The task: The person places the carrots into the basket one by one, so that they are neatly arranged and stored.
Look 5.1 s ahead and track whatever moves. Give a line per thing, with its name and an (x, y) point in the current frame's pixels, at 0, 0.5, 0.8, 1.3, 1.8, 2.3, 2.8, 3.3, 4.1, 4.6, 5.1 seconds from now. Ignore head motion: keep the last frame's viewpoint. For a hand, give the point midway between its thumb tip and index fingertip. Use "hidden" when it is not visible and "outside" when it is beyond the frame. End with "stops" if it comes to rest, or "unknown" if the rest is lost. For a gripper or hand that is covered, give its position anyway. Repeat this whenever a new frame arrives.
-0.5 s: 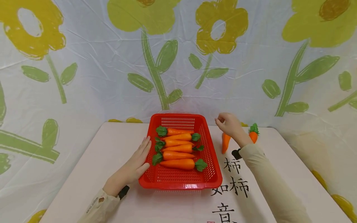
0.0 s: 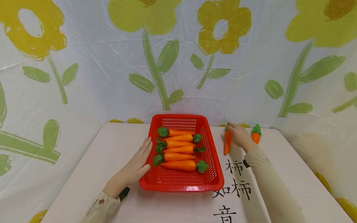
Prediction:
orange toy carrot with green leaves: (228, 140) (227, 141) (227, 141) (228, 142) (229, 143) (228, 143) (232, 136) (231, 125) (200, 129) (182, 147) (180, 162)
right hand: (232, 131) (231, 136) (230, 137) (231, 138) (232, 140) (232, 140) (236, 136) (235, 127) (207, 131) (191, 148) (189, 164)

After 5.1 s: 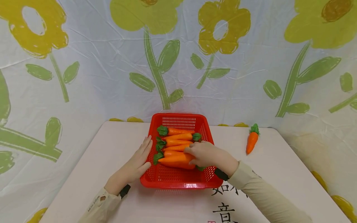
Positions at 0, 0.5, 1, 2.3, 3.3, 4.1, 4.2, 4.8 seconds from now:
orange toy carrot with green leaves: (181, 159) (181, 170) (183, 178) (187, 179) stops
right hand: (189, 162) (188, 170) (190, 179) (193, 168) (234, 136) (255, 142) (257, 144) (254, 149)

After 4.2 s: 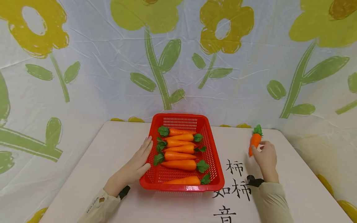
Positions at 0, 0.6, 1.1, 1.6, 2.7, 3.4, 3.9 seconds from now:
orange toy carrot with green leaves: (255, 140) (255, 140) (255, 140) (253, 139) (247, 127) (214, 124) (188, 138)
right hand: (260, 146) (257, 151) (256, 153) (258, 153) (254, 140) (229, 136) (212, 145)

